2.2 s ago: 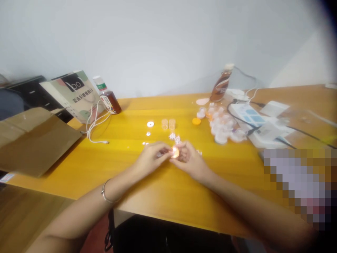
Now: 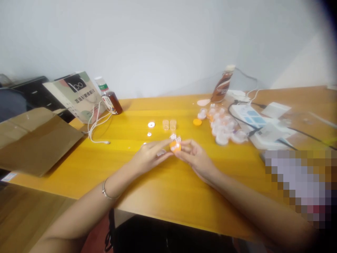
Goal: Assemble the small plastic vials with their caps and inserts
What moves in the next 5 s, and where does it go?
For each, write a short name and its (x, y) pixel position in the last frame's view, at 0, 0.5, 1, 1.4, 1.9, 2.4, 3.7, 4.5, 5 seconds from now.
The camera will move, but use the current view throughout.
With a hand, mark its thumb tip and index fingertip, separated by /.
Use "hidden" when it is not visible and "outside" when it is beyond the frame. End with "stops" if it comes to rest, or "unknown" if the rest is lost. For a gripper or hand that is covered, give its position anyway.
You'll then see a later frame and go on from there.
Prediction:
orange plastic cap: (176, 148) (177, 147) (177, 150) (177, 151) (177, 152) (176, 155) hidden hidden hidden
large white plastic disc: (173, 145) (165, 147) (169, 148) (172, 151) (173, 154) (172, 156) (171, 163) stops
pink-white plastic insert: (173, 136) (173, 136) (173, 136) (173, 136) (173, 136) (173, 136) (173, 137) (166, 142) (164, 143)
pink-white plastic insert: (179, 139) (179, 139) (179, 139) (179, 139) (179, 139) (179, 139) (179, 139) (181, 145) (178, 147)
pink-white plastic insert: hidden hidden hidden hidden (180, 144) (180, 144) (177, 145) (173, 148) (173, 148)
left hand: (168, 154)/(172, 143) (164, 151)/(168, 146) (168, 153)/(172, 144) (169, 154)/(176, 148) (167, 154)/(177, 152) (167, 157)/(176, 152) (171, 150)/(176, 138) (165, 144)/(169, 142) (165, 144)/(168, 139)
right hand: (176, 151)/(181, 145) (176, 151)/(182, 146) (175, 155)/(180, 149) (174, 156)/(177, 150) (175, 157)/(176, 151) (174, 159)/(174, 153) (181, 151)/(178, 146) (183, 148)/(181, 150) (179, 147)/(182, 147)

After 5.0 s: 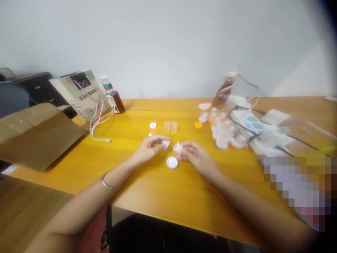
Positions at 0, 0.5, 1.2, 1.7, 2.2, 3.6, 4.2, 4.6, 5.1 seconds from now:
pink-white plastic insert: (166, 143) (166, 144) (173, 152) (174, 151) (175, 152) (173, 151) (169, 147) (171, 150) (167, 146)
pink-white plastic insert: (180, 148) (186, 146) (184, 146) (184, 146) (184, 146) (184, 142) (181, 143) (177, 149) (178, 149)
left hand: (167, 145)/(170, 140) (167, 146)/(170, 141) (173, 157)/(174, 150) (174, 157)/(175, 149) (174, 154)/(176, 149) (172, 153)/(173, 153) (171, 148)/(170, 148) (173, 150)/(176, 145) (169, 149)/(171, 143)
right hand: (180, 148)/(183, 148) (181, 146)/(188, 149) (177, 157)/(177, 162) (177, 155)/(177, 162) (177, 154)/(178, 164) (187, 143)/(186, 140) (182, 146)/(184, 146) (178, 152)/(180, 152) (178, 152)/(180, 152)

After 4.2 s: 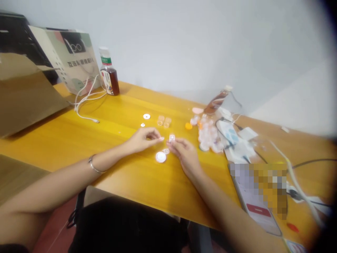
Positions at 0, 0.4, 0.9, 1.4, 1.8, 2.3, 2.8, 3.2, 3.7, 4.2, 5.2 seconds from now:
large white plastic disc: (161, 157) (161, 157) (161, 157) (161, 157) (161, 157) (161, 157) (163, 155) (163, 153) (165, 147) (165, 146) (168, 145)
clear peach plastic vial: (161, 120) (161, 120) (161, 120) (161, 120) (161, 120) (161, 120) (161, 120) (161, 120) (161, 120) (161, 120) (159, 127)
pink-white plastic insert: (161, 139) (162, 142) (160, 138) (164, 144) (163, 144) (163, 145) (161, 150) (161, 151) (162, 143) (162, 143) (163, 140)
left hand: (162, 140)/(160, 140) (163, 143)/(167, 139) (160, 141)/(163, 136) (162, 146)/(164, 141) (162, 146)/(165, 141) (164, 145)/(165, 141) (162, 153)/(164, 150) (163, 155)/(164, 154) (163, 145)/(164, 142) (159, 130)/(161, 120) (159, 127)/(158, 119)
right hand: (172, 141)/(173, 141) (168, 146)/(169, 146) (168, 145)/(169, 146) (167, 147)/(166, 146) (168, 147)/(167, 146) (166, 146)/(166, 147) (159, 159)/(165, 156) (158, 158)/(163, 155) (162, 152)/(164, 149) (161, 151)/(163, 145) (163, 149)/(166, 143)

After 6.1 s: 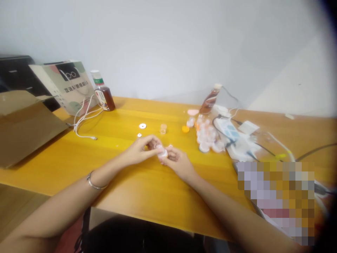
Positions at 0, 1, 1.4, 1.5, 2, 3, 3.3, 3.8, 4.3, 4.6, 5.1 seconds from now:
large white plastic disc: (163, 153) (163, 153) (163, 153) (163, 154) (163, 152) (165, 150) (166, 150) (189, 131) (191, 130) hidden hidden
clear peach plastic vial: (158, 148) (160, 148) (160, 147) (160, 149) (161, 147) (162, 144) (162, 144) (190, 125) (193, 124) (192, 122) (190, 122)
orange plastic cap: (185, 129) (185, 129) (185, 129) (185, 129) (185, 129) (185, 129) (185, 129) (182, 133) (179, 136) (177, 138) (176, 136)
left hand: (161, 150)/(161, 146) (158, 149)/(164, 137) (160, 147)/(161, 140) (160, 148)/(161, 144) (161, 155)/(165, 148) (165, 152)/(166, 148) (164, 152)/(164, 149) (190, 135)/(189, 132) (191, 133)/(186, 130) (192, 131)/(190, 131) (163, 123)/(163, 122)
right hand: (160, 158)/(161, 153) (160, 157)/(158, 155) (160, 157)/(159, 153) (160, 157)/(159, 155) (162, 155)/(160, 155) (171, 147)/(161, 153) (166, 152)/(160, 152) (166, 160)/(167, 165) (160, 165)/(161, 171) (159, 166)/(159, 173) (170, 161)/(175, 163)

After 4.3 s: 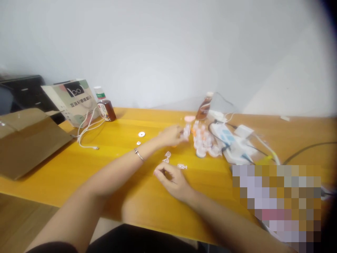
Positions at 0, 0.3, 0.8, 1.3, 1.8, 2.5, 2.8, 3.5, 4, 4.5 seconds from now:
small white plastic disc: (138, 143) (138, 143) (138, 143) (140, 147) (145, 152) hidden hidden hidden hidden hidden
large white plastic disc: (142, 134) (142, 134) (142, 134) (142, 134) (141, 135) (143, 153) (143, 153) (143, 153) (151, 165) (154, 174)
left hand: (187, 139)/(182, 136) (189, 138)/(187, 137) (159, 131)/(159, 130) (143, 147)/(143, 149) (140, 137)/(141, 137) (138, 148)/(139, 148) (118, 150)/(119, 150) (127, 151)/(129, 151) (148, 162)/(150, 163) (157, 162)/(156, 164)
right hand: (156, 171)/(157, 177) (156, 172)/(156, 179) (166, 167)/(171, 169) (173, 172)/(178, 171) (172, 172)/(175, 170) (172, 171)/(175, 170) (172, 171)/(175, 170) (172, 171)/(175, 170) (172, 171)/(175, 170) (157, 168)/(158, 169)

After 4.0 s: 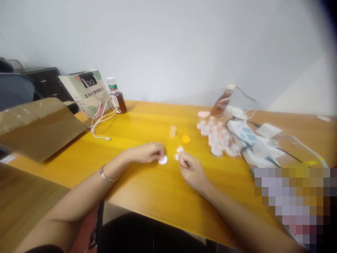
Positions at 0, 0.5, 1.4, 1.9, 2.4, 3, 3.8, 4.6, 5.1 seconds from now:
large white plastic disc: (163, 160) (167, 169) (167, 169) (167, 169) (167, 169) (170, 163) stops
left hand: (160, 156)/(161, 158) (171, 158)/(170, 160) (170, 159)/(172, 155) (170, 158)/(173, 156) (167, 156)/(168, 155) (171, 163)/(172, 163) (166, 160)/(168, 162) (165, 164)/(169, 165) (164, 165)/(166, 167)
right hand: (186, 168)/(190, 167) (170, 163)/(171, 165) (173, 157)/(173, 161) (174, 156)/(174, 159) (169, 173)/(168, 162) (171, 166)/(172, 158) (169, 165)/(170, 162) (169, 165)/(170, 163) (169, 165)/(169, 166)

